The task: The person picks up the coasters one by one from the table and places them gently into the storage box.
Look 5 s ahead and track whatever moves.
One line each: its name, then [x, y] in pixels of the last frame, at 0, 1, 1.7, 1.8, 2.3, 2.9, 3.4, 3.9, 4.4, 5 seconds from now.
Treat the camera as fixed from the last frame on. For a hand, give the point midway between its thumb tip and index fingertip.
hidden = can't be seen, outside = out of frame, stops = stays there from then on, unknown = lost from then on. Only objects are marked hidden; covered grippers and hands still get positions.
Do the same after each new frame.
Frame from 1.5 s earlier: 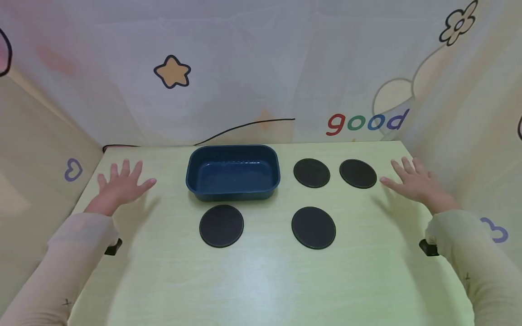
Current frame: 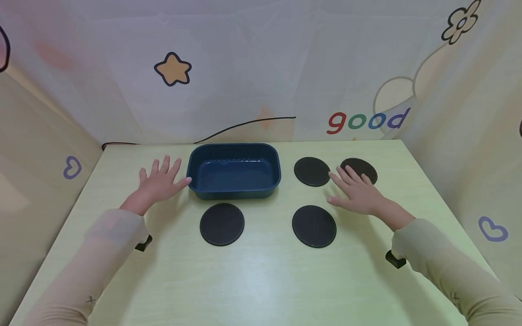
round black coaster: [314, 226] [314, 226] [314, 226] [314, 226] [314, 226] [316, 225] [307, 217] [273, 185] [242, 170] [225, 169]
right hand: [327, 185] [306, 208] [309, 208] [310, 208] [312, 208] [314, 204] [312, 195] [287, 170] [262, 161] [244, 162]

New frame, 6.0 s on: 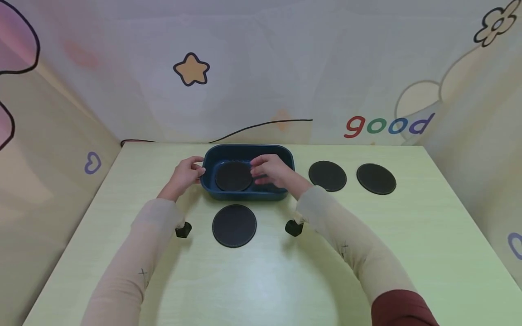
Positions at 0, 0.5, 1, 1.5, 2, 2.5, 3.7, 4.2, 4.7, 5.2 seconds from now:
round black coaster: [234, 225] [234, 225] [234, 225] [234, 225] [233, 226] [235, 232] [235, 237] [234, 238] [229, 212] [231, 173]
right hand: [254, 168] [249, 186] [248, 207] [251, 213] [254, 216] [256, 220] [249, 219] [248, 216] [247, 193] [252, 166]

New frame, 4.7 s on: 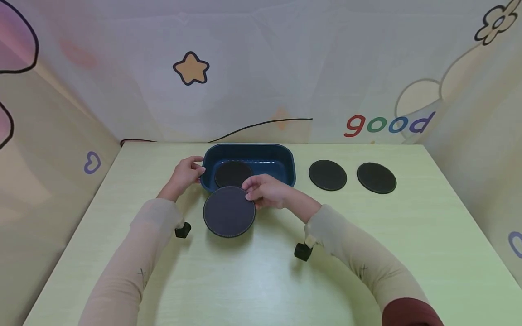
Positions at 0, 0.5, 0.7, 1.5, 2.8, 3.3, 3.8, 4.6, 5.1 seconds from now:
round black coaster: [229, 212] [231, 173] [234, 168] [233, 172] stops
right hand: [248, 192] [252, 165] [254, 162] [252, 165] [275, 153] [300, 148] [316, 155] [323, 162] [324, 168]

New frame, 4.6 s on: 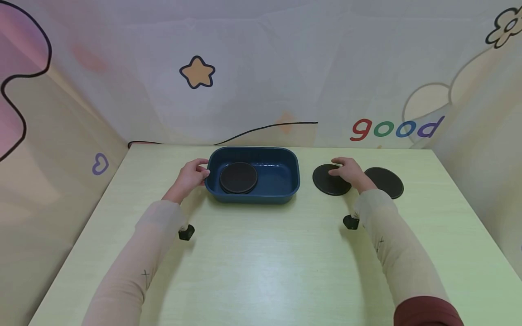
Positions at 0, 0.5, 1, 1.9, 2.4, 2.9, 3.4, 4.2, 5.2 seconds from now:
round black coaster: [332, 179] [327, 185] [326, 190] [324, 193] [327, 194] [325, 197] [302, 185] [259, 169] [238, 173]
right hand: [328, 166] [329, 172] [328, 180] [331, 179] [335, 177] [334, 179] [315, 169] [279, 160] [258, 166]

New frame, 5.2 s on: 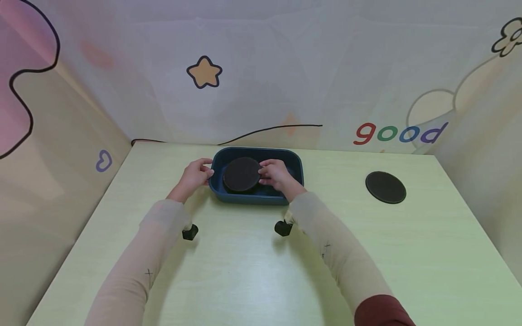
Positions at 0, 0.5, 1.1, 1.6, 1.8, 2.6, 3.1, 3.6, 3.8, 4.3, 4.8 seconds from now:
round black coaster: [386, 187] [386, 187] [386, 187] [386, 187] [386, 187] [386, 187] [386, 187] [386, 187] [392, 190] [389, 194] [378, 207]
right hand: [262, 167] [262, 171] [275, 162] [301, 156] [313, 155] [352, 164] [367, 168] [372, 173] [374, 175] [376, 180] [368, 191]

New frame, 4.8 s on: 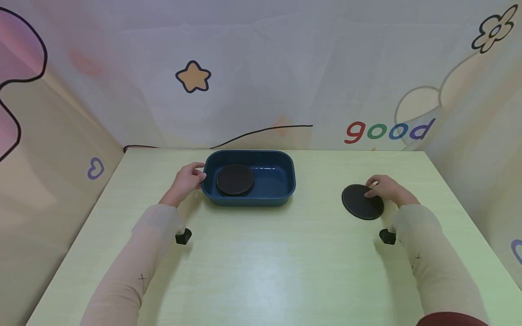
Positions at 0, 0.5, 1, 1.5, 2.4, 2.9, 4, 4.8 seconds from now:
round black coaster: [363, 202] [359, 208] [358, 207] [355, 208] [317, 188] [290, 176] [245, 173] [234, 175]
right hand: [360, 188] [359, 195] [359, 190] [361, 189] [329, 172] [306, 163] [265, 166] [254, 169]

